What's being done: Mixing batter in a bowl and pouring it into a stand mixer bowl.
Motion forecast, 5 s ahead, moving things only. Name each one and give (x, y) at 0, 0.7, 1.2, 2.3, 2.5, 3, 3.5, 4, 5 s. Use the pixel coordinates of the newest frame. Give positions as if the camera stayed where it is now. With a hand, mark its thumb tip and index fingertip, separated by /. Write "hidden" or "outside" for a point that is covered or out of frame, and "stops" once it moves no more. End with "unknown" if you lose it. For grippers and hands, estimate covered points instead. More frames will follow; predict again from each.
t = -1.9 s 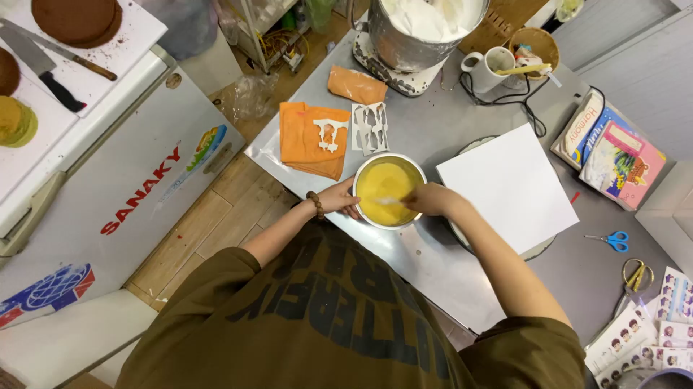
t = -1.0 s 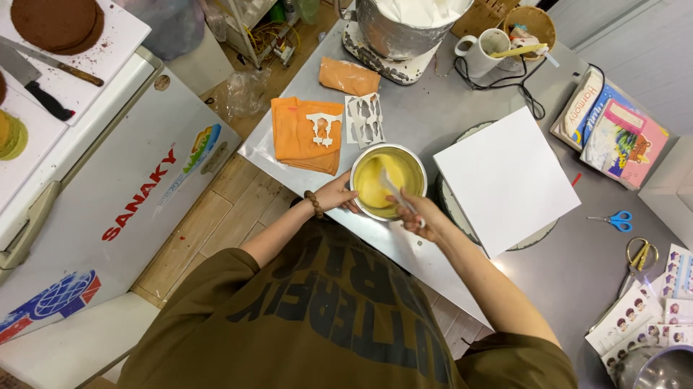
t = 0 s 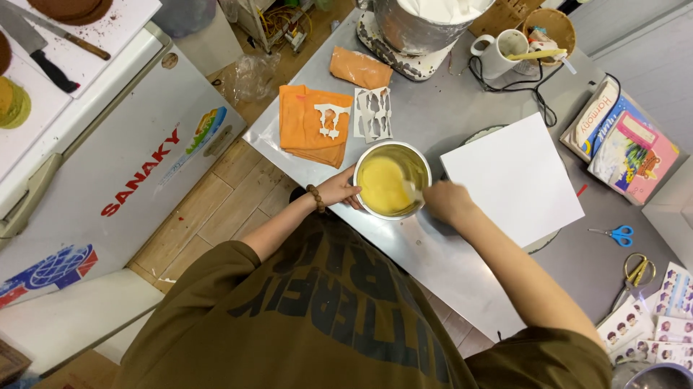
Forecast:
white plastic spatula: (416, 193) (407, 181) (415, 188) (392, 179) (398, 174) (405, 211) (421, 203) (414, 192) (416, 176)
left hand: (359, 188)/(361, 161) (360, 189)/(363, 164) (359, 189)/(363, 164) (358, 190)/(362, 164) (358, 188)/(362, 166) (357, 187)/(359, 161) (358, 203)/(348, 158) (370, 208)/(360, 168) (371, 207)/(358, 172)
right hand: (432, 201)/(432, 201) (413, 200)/(411, 190) (415, 192)/(420, 192) (404, 183)/(407, 180) (409, 186)/(407, 182) (420, 220)/(412, 215) (427, 217)/(420, 212) (424, 193)/(429, 196) (420, 181)/(431, 181)

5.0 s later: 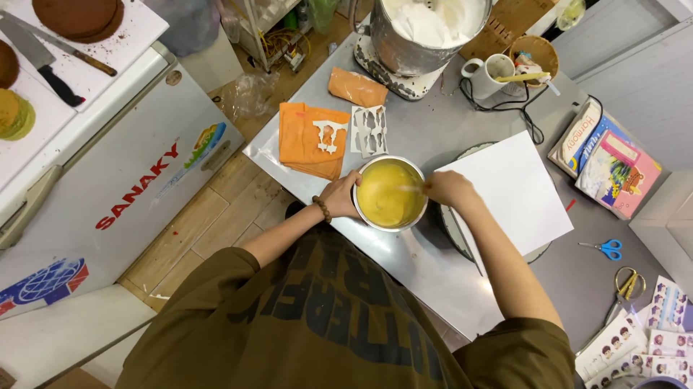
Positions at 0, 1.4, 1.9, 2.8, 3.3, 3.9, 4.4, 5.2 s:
small stainless steel bowl: (390, 193) (392, 196) (391, 195) (374, 118) (306, 48) outside outside outside
white plastic spatula: (414, 188) (402, 182) (413, 183) (412, 157) (380, 101) (433, 112) (422, 153) (433, 147)
left hand: (370, 218)/(358, 183) (370, 221)/(359, 186) (369, 222)/(359, 187) (360, 150)/(334, 127) (302, 87)/(268, 61) (296, 9)/outside outside outside
right hand: (418, 193)/(428, 193) (417, 186)/(421, 184) (432, 190)/(437, 192) (427, 205)/(425, 179) (402, 143)/(400, 120) (444, 149)/(442, 144) (431, 189)/(428, 182) (442, 179)/(441, 172)

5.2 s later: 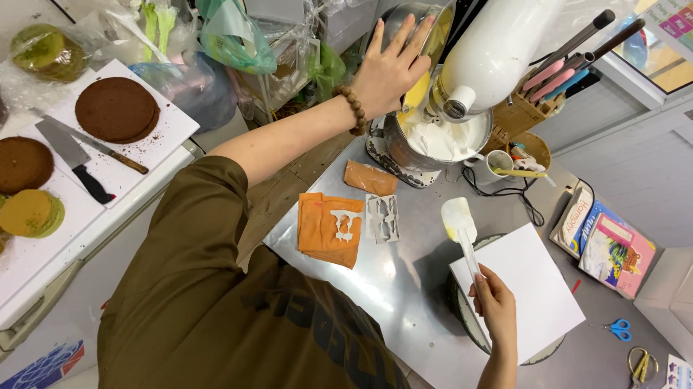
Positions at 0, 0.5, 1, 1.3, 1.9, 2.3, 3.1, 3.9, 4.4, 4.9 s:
small stainless steel bowl: (415, 52) (420, 54) (415, 54) (427, 56) (439, 53) (443, 46) (447, 44) (449, 50) (458, 53) (463, 60)
white plastic spatula: (466, 242) (466, 245) (480, 238) (497, 221) (509, 195) (486, 125) hidden hidden (538, 174) (547, 229)
left hand: (404, 81)/(414, 64) (405, 76)/(415, 65) (411, 96)/(413, 59) (412, 76)/(421, 62) (421, 72)/(427, 65) (426, 82)/(430, 65) (431, 89)/(433, 63) (428, 91)/(434, 66) (435, 91)/(448, 69) (443, 94)/(458, 73)
right hand: (478, 276)/(475, 265) (480, 280)/(476, 269) (493, 272)/(487, 262) (506, 256)/(501, 246) (504, 226)/(510, 215) (473, 146)/(467, 140) (474, 111)/(469, 105) (473, 113)/(475, 103) (530, 195)/(527, 186) (542, 257)/(535, 243)

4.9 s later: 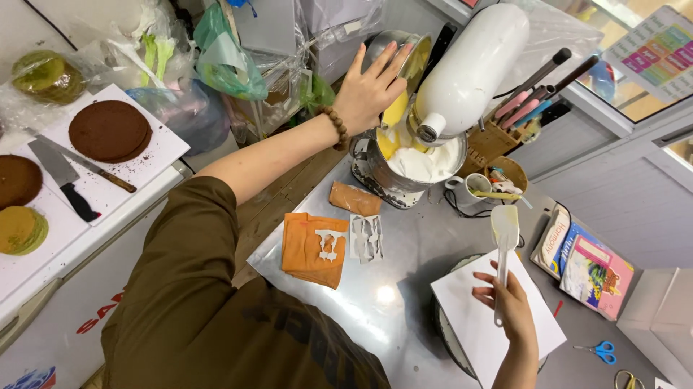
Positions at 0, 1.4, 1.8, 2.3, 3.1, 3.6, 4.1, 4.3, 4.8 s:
small stainless steel bowl: (398, 76) (404, 76) (401, 80) (389, 70) (389, 78) (384, 88) (386, 87) (382, 87) (379, 90)
white plastic spatula: (504, 249) (405, 128) (399, 132) (404, 150) (424, 178) (438, 200) (452, 250) (464, 244) (420, 118)
left hand: (384, 110)/(393, 88) (379, 104)/(391, 88) (379, 107)/(389, 91) (376, 96)/(380, 80) (383, 108)/(381, 88) (383, 112)/(378, 92) (382, 115)/(376, 90) (379, 116)/(376, 90) (385, 128)/(373, 89)
right hand: (498, 278)/(493, 263) (402, 164)/(410, 148) (399, 162)/(404, 147) (406, 189)/(412, 173) (426, 223)/(432, 206) (438, 232)/(428, 222) (458, 281)/(448, 275) (464, 282)/(464, 268) (444, 165)/(442, 145)

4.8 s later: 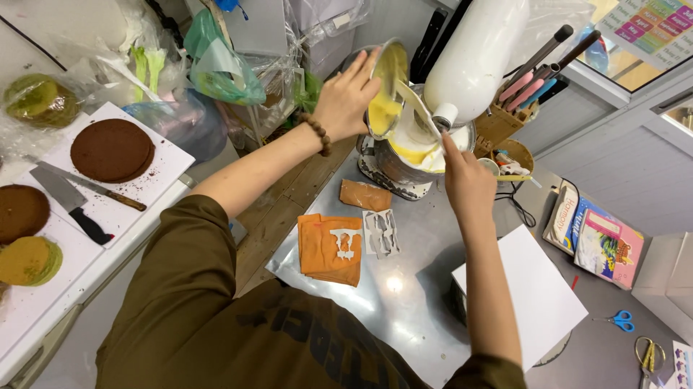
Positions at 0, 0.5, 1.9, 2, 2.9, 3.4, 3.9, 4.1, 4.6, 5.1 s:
small stainless steel bowl: (378, 86) (380, 89) (360, 89) (362, 88) (367, 91) (375, 111) (354, 116) (353, 124) (344, 120) (325, 127)
white plastic spatula: (421, 111) (402, 124) (427, 146) (424, 145) (419, 199) (405, 145) (455, 143) (443, 167) (398, 194) (434, 200)
left hand: (387, 123)/(372, 86) (377, 121)/(371, 96) (369, 116)/(357, 88) (372, 115)/(357, 85) (374, 124)/(359, 90) (374, 142)/(360, 105) (347, 153)/(321, 118) (334, 153)/(307, 120) (334, 155)/(305, 124) (317, 157)/(283, 131)
right hand: (448, 156)/(445, 136) (419, 145)/(420, 131) (445, 179)/(446, 162) (443, 185)/(443, 166) (412, 243)/(419, 220) (436, 187)/(435, 169) (472, 190)/(474, 177) (450, 213)/(447, 203) (407, 245)/(410, 228) (421, 240)/(430, 222)

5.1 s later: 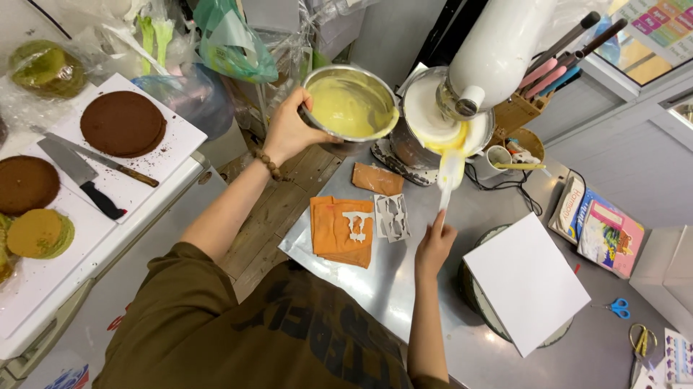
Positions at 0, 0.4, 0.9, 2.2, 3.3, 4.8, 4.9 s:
small stainless steel bowl: (349, 106) (365, 138) (364, 123) (385, 151) (372, 94) (327, 121) (330, 125)
white plastic spatula: (447, 186) (462, 177) (408, 190) (400, 173) (445, 151) (447, 170) (447, 184)
left hand: (338, 136)/(306, 109) (341, 169)/(320, 135) (358, 159)/(330, 131) (370, 171)/(358, 160) (372, 127)/(349, 104) (325, 162)/(297, 137) (326, 161)/(299, 140)
right hand: (432, 225)/(443, 207) (480, 224)/(485, 206) (441, 227)/(434, 216) (423, 198)/(422, 185) (449, 195)/(452, 172) (434, 212)/(445, 194) (430, 228)/(443, 209)

